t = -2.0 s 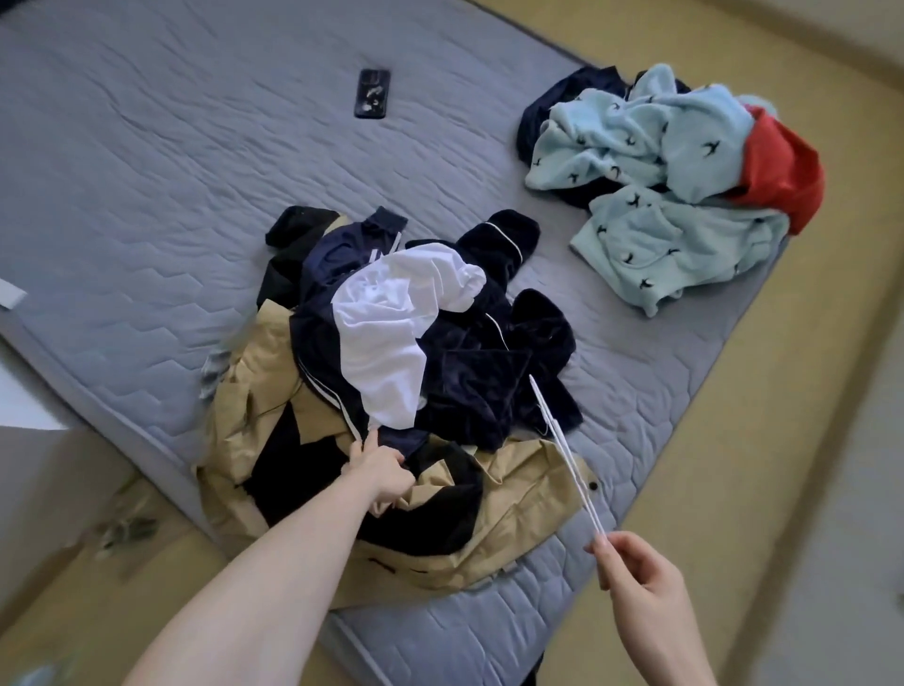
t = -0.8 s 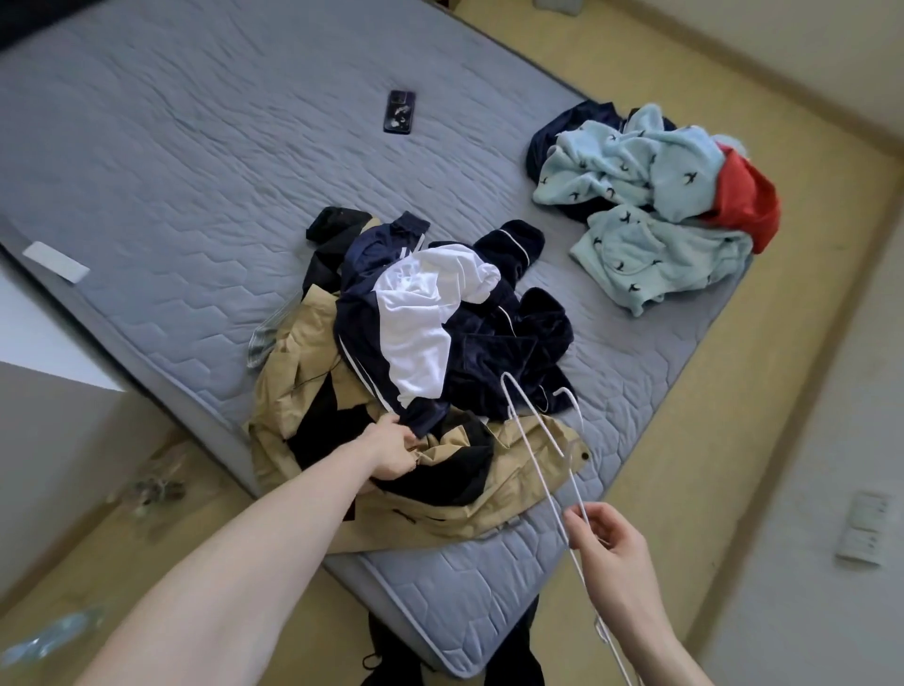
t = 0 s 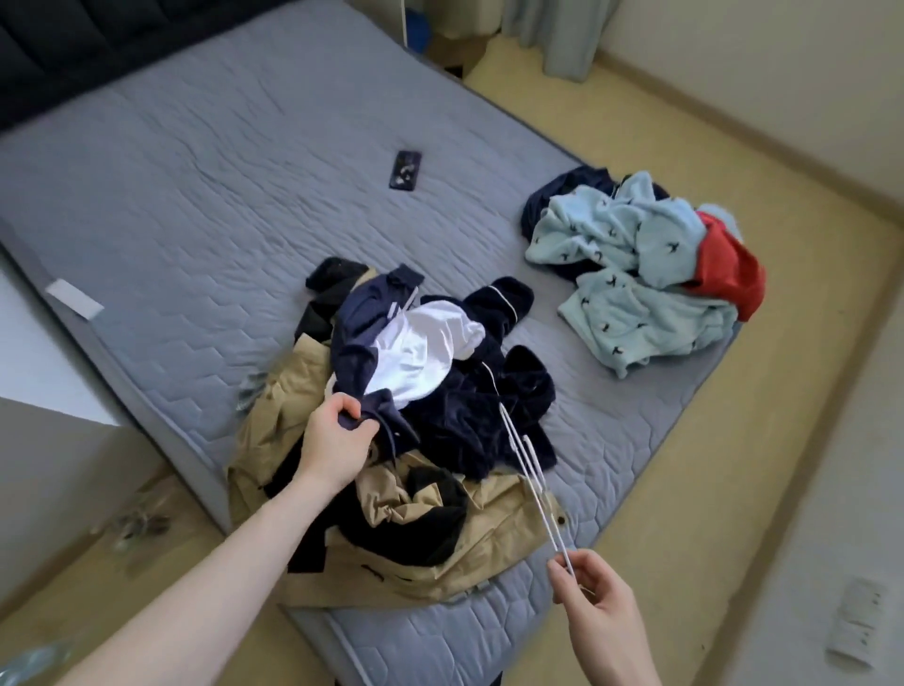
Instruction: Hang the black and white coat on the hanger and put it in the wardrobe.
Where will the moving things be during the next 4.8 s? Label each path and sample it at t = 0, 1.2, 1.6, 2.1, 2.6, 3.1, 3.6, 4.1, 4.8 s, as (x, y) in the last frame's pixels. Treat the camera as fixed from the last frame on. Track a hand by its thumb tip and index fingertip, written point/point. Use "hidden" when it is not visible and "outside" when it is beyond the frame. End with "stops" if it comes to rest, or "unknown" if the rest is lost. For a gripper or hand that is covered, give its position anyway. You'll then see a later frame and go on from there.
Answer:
black and white zip coat: (400, 354) outside hidden hidden hidden hidden hidden hidden hidden

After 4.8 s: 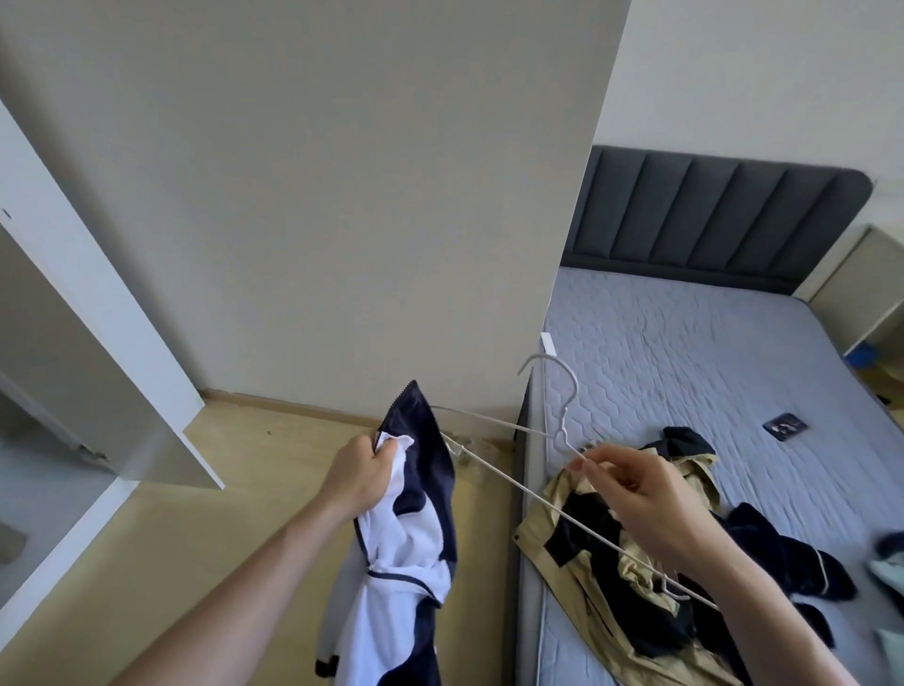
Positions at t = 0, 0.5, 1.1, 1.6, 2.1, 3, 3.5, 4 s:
white wire hanger: (554, 460) (535, 481) (535, 409) (578, 399) (576, 387) (474, 356) (470, 337) (457, 260)
black and white zip coat: (398, 545) (355, 527) (463, 540) (472, 506) (432, 454) (442, 482) (449, 455) (464, 470)
left hand: (392, 442)/(404, 458) (357, 419)/(377, 430) (484, 465)/(535, 444) (458, 406)/(492, 372) (467, 324)/(435, 330) (363, 324)/(346, 334) (354, 306)/(348, 317) (414, 325)/(371, 356)
right hand: (586, 458)/(572, 472) (572, 471)/(557, 486) (529, 468)/(526, 496) (570, 440)/(580, 484) (661, 455)/(638, 457) (616, 423)/(622, 420) (631, 400)/(619, 363) (513, 413)/(494, 411)

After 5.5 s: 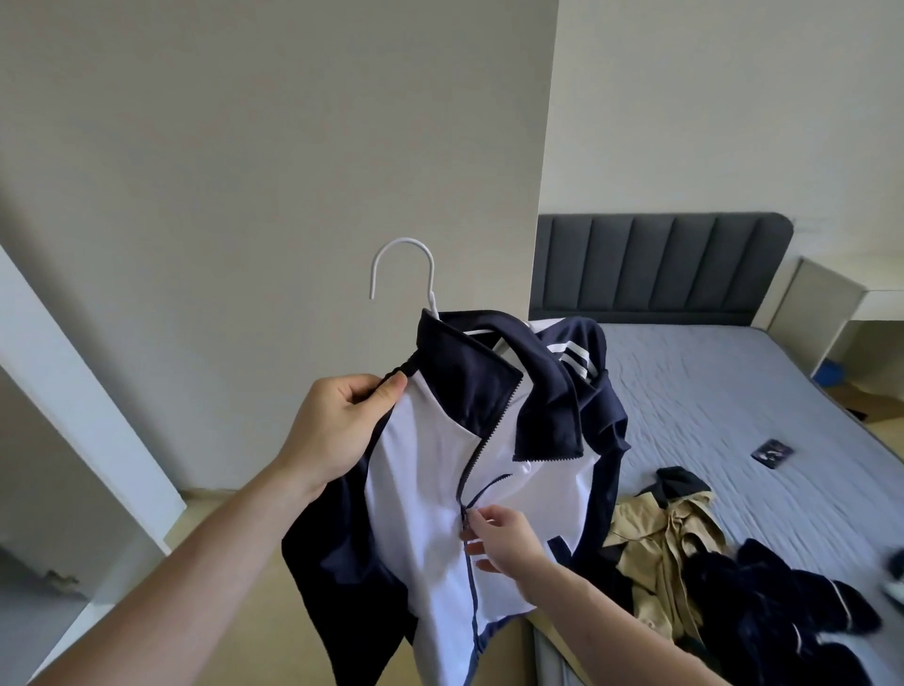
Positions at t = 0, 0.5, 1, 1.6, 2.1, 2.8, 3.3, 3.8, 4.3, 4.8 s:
white wire hanger: (432, 300) (423, 350) (429, 361) (481, 366) (458, 372) (493, 395) (515, 404) (542, 453) (538, 404) (525, 413)
black and white zip coat: (459, 495) (432, 518) (449, 559) (475, 553) (476, 548) (479, 568) (483, 579) (490, 599) (485, 577) (480, 576)
left hand: (400, 373)/(389, 416) (378, 405)/(343, 443) (448, 521)/(427, 499) (475, 495)/(471, 491) (461, 494)/(457, 494) (471, 518)/(456, 501) (459, 495)/(446, 508) (478, 527)/(452, 537) (461, 483)/(437, 507) (461, 497)/(438, 523)
right hand: (469, 508)/(465, 528) (495, 500)/(489, 523) (483, 494)/(481, 496) (480, 482)/(489, 486) (477, 509)/(474, 524) (485, 500)/(472, 522) (492, 509)/(483, 533) (501, 524)/(497, 546) (493, 536)/(507, 567) (494, 549)/(517, 579)

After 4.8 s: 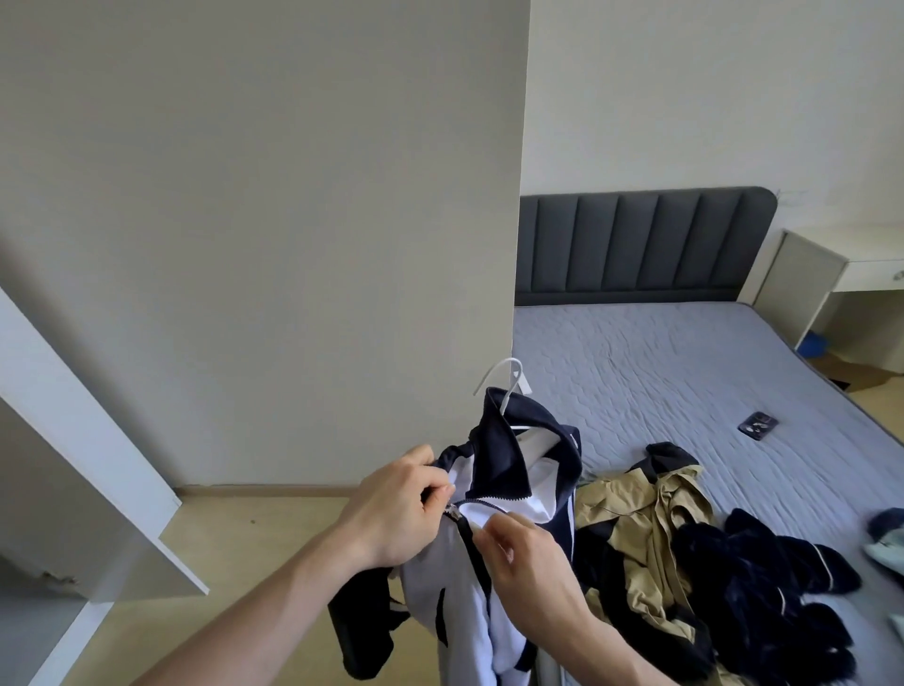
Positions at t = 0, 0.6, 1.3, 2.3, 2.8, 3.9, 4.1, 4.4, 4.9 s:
white wire hanger: (507, 396) (465, 398) (442, 416) (476, 417) (499, 429) (690, 518) (755, 549) (813, 571) (819, 642)
black and white zip coat: (466, 559) (440, 564) (439, 587) (424, 603) (439, 616) (566, 603) (641, 603) (745, 605) (718, 613)
left hand: (445, 482)/(422, 508) (419, 479)/(402, 513) (403, 500)/(400, 534) (471, 560)/(413, 541) (452, 541)/(435, 543) (599, 553)/(584, 554) (657, 558)/(639, 549) (734, 566)/(719, 559) (730, 619)/(714, 628)
right hand: (480, 531)/(503, 560) (456, 526)/(479, 546) (448, 537)/(465, 552) (455, 491)/(458, 534) (466, 480)/(459, 503) (632, 543)/(632, 552) (701, 553)/(702, 569) (775, 573)/(780, 587) (754, 615)/(765, 635)

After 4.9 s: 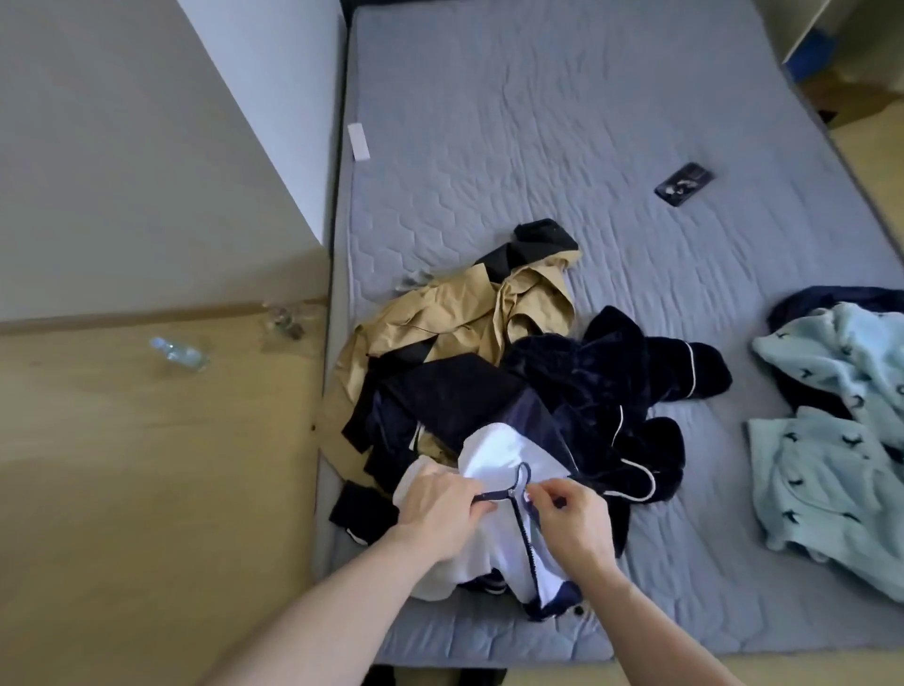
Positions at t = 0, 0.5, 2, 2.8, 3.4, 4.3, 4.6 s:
white wire hanger: (629, 492) (620, 477) (620, 477) (620, 477) (614, 488) outside hidden
black and white zip coat: (483, 488) (491, 480) (471, 480) (476, 490) (473, 491) outside hidden
left hand: (495, 497)/(475, 505) (493, 502)/(480, 505) (443, 523)/(449, 511) (407, 516)/(408, 513) (425, 532)/(433, 514) outside unknown
right hand: (533, 488)/(538, 515) (513, 495)/(512, 516) (462, 517)/(468, 534) (586, 514)/(616, 515) (559, 518)/(554, 532) unknown

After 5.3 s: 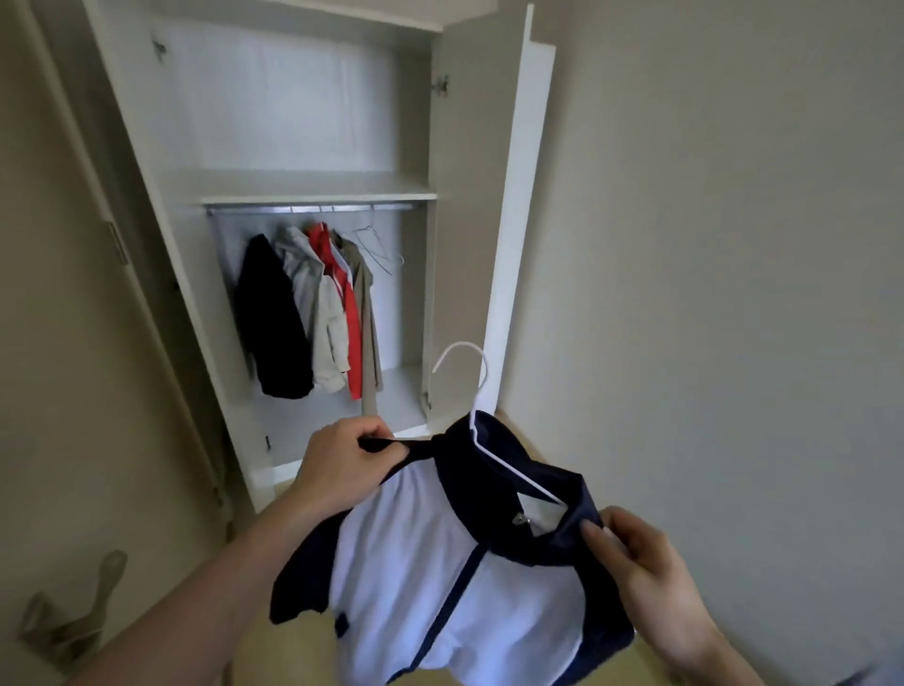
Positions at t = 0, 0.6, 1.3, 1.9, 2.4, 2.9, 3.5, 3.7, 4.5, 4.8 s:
white wire hanger: (487, 453) (491, 297) (446, 222) (411, 229) (392, 221) (381, 218) (362, 208) hidden hidden hidden
black and white zip coat: (452, 566) (470, 374) (443, 281) (408, 277) (393, 266) (388, 262) (371, 261) (369, 261) (366, 275) (363, 272)
left hand: (400, 447)/(393, 453) (408, 332)/(407, 319) (356, 243)/(355, 229) (333, 208)/(331, 196) (336, 192)/(327, 176) (338, 190)/(319, 187) stops
right hand: (582, 533)/(613, 565) (541, 369)/(558, 381) (469, 266)/(470, 276) (431, 266)/(433, 272) (409, 255)/(405, 259) (398, 251)/(398, 257) (372, 234)/(372, 241) (367, 225)/(366, 234) (359, 251)/(360, 255) (377, 256)/(379, 253)

